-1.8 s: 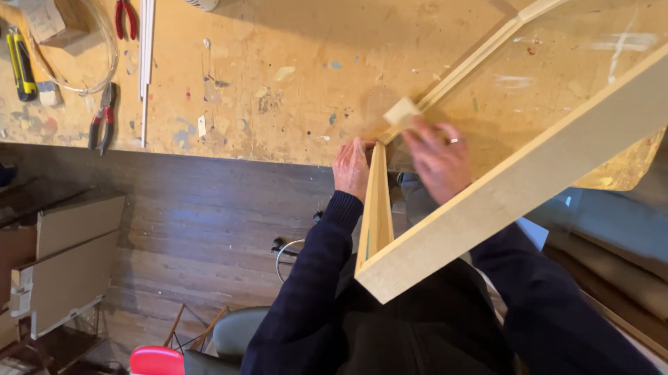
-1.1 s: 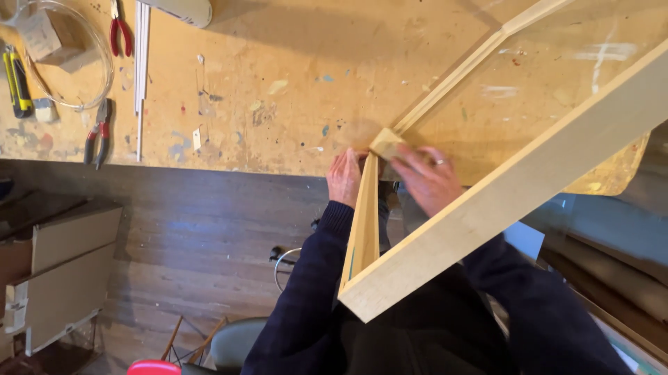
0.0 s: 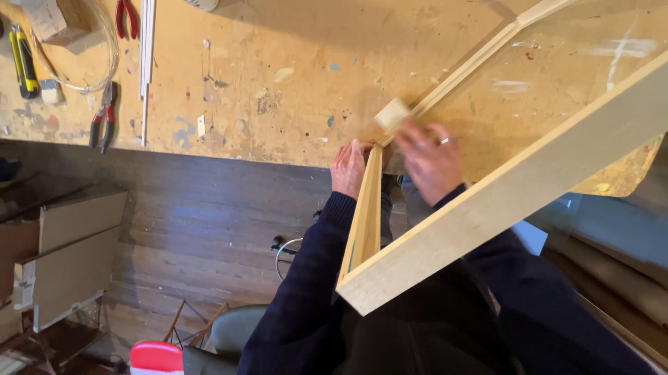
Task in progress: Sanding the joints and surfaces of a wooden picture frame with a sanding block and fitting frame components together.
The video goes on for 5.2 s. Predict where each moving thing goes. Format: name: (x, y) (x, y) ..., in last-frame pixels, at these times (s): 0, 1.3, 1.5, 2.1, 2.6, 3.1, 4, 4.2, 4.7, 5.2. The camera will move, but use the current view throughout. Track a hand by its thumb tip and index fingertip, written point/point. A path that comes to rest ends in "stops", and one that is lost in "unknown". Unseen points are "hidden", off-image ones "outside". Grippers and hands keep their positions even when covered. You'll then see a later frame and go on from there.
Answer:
wooden picture frame: (511, 191) (495, 151) (496, 161) (487, 155) (511, 133) (514, 141) (533, 130) (535, 128) (547, 130) (536, 136)
sanding block: (397, 119) (413, 108) (438, 106) (423, 113) (440, 80) (477, 59) (472, 53) (472, 36) (496, 28) (471, 50)
left hand: (376, 156)/(367, 149) (380, 150)/(374, 136) (380, 150)/(384, 129) (381, 144)/(382, 126) (392, 136)/(393, 119) (392, 133)/(390, 118) (387, 144)/(385, 128) stops
right hand: (407, 157)/(400, 139) (434, 140)/(425, 123) (436, 139)/(428, 120) (441, 137)/(430, 123) (464, 114)/(454, 93) (484, 85)/(477, 60) (495, 83)/(483, 61) (492, 78)/(483, 53) (506, 72)/(497, 49) (491, 84)/(482, 62)

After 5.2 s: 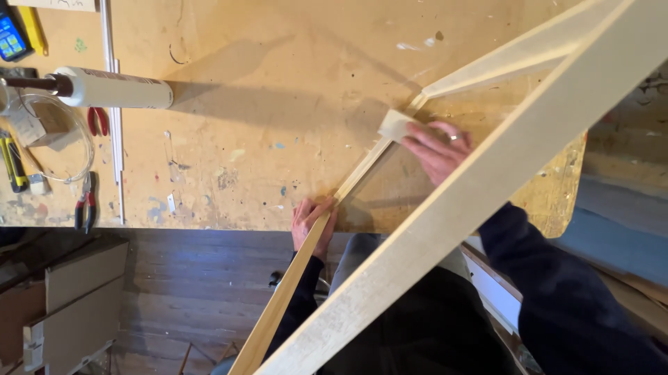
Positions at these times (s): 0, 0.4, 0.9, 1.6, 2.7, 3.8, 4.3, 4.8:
wooden picture frame: (470, 196) (456, 186) (229, 210) (227, 191) (245, 170) (290, 162) stops
sanding block: (398, 127) (411, 107) (411, 121) (401, 103) (375, 158) (355, 182) (349, 191) (343, 199)
left hand: (336, 210)/(332, 198) (336, 211)/(332, 199) (336, 209)/(329, 200) (333, 207)/(326, 200) (338, 201)/(329, 194) (343, 201)/(329, 188) (342, 201)/(321, 178) (343, 203)/(301, 165)
right hand: (420, 155)/(408, 137) (426, 142)/(415, 124) (432, 149)/(415, 133) (422, 136)/(409, 121) (394, 185)/(381, 170) (370, 210)/(356, 195) (363, 218)/(349, 205) (359, 225)/(346, 211)

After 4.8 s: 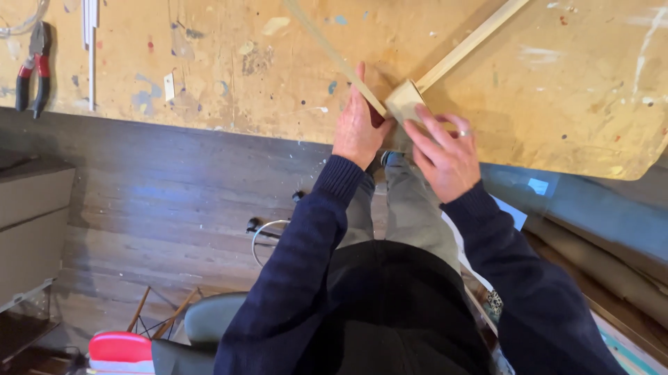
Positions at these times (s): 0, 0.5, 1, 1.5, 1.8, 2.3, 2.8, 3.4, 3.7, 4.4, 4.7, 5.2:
wooden picture frame: (339, 63) (341, 60) (340, 58) (324, 63) (309, 61) (263, 78) (232, 107) (242, 101) (266, 56) outside (468, 37) (497, 93)
sanding block: (408, 106) (409, 96) (435, 88) (404, 95) (506, 12) (531, 1) (549, 139) (544, 171) (558, 153) (475, 102) (407, 122) (383, 96)
left hand: (396, 119)/(357, 60) (396, 119)/(358, 58) (394, 118)/(355, 60) (393, 119)/(355, 59) (391, 120)/(353, 62) (380, 127)/(345, 74) (381, 129)/(362, 91) (434, 166)/(425, 109) (437, 157)/(433, 105) (335, 144)/(368, 89) (341, 169)/(370, 75) (356, 159)/(342, 101)
right hand: (420, 141)/(412, 120) (420, 137)/(413, 115) (432, 133)/(425, 110) (420, 133)/(410, 111) (488, 76)/(485, 50) (521, 60)/(521, 32) (536, 168)/(549, 148) (521, 198)/(541, 180) (537, 189)/(561, 165) (473, 148)/(473, 118) (403, 145)/(396, 122) (394, 136)/(379, 110)

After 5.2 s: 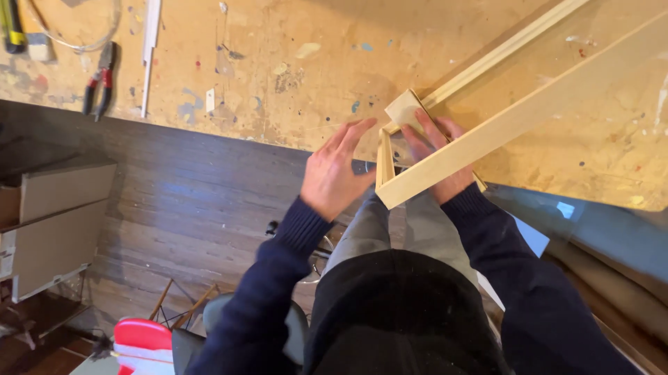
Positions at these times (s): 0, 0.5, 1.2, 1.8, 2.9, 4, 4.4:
wooden picture frame: (522, 117) (519, 129) (521, 135) (525, 126) (526, 129) stops
left hand: (383, 172)/(375, 118) (383, 144)/(378, 130) (382, 146)/(378, 132) (384, 145)/(380, 131) (383, 148)/(376, 134) stops

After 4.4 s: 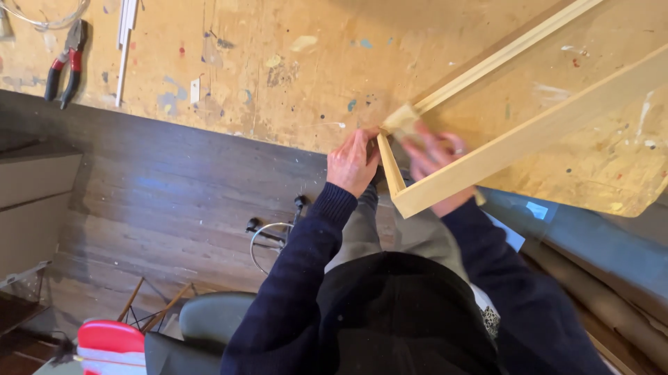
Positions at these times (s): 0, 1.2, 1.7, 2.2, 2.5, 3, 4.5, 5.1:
wooden picture frame: (532, 135) (528, 129) (531, 130) (523, 134) (525, 124) (524, 138) stops
sanding block: (405, 125) (419, 114) (404, 125) (396, 119) (405, 110) (463, 80) (482, 73) (496, 65)
left hand: (382, 146)/(375, 133) (379, 144)/(375, 131) (382, 144)/(376, 130) (382, 146)/(376, 132) (384, 141)/(384, 125) (385, 136)/(386, 124) (376, 143)/(380, 127) (375, 145)/(377, 130)
right hand: (421, 158)/(410, 134) (421, 156)/(412, 132) (419, 158)/(408, 136) (418, 160)/(409, 133) (428, 149)/(418, 125) (457, 130)/(449, 106) (491, 117)/(481, 89) (513, 100)/(507, 73)

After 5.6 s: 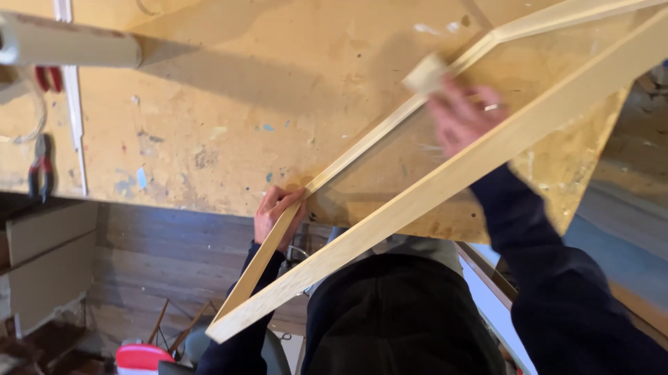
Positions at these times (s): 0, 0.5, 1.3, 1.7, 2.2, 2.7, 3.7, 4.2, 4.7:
wooden picture frame: (444, 182) (451, 173) (450, 165) (455, 171) (447, 163) (442, 155) (430, 154) (438, 157) (449, 176)
sanding block: (429, 79) (437, 84) (436, 78) (467, 61) (434, 86) (450, 51) (427, 89) (456, 50) (457, 74)
right hand: (442, 131)/(432, 110) (457, 119)/(447, 97) (464, 106)/(453, 85) (471, 102)/(463, 82) (460, 115)/(452, 91) (462, 104)/(453, 79) (457, 117)/(451, 92) (465, 99)/(462, 74) (466, 108)/(461, 88)

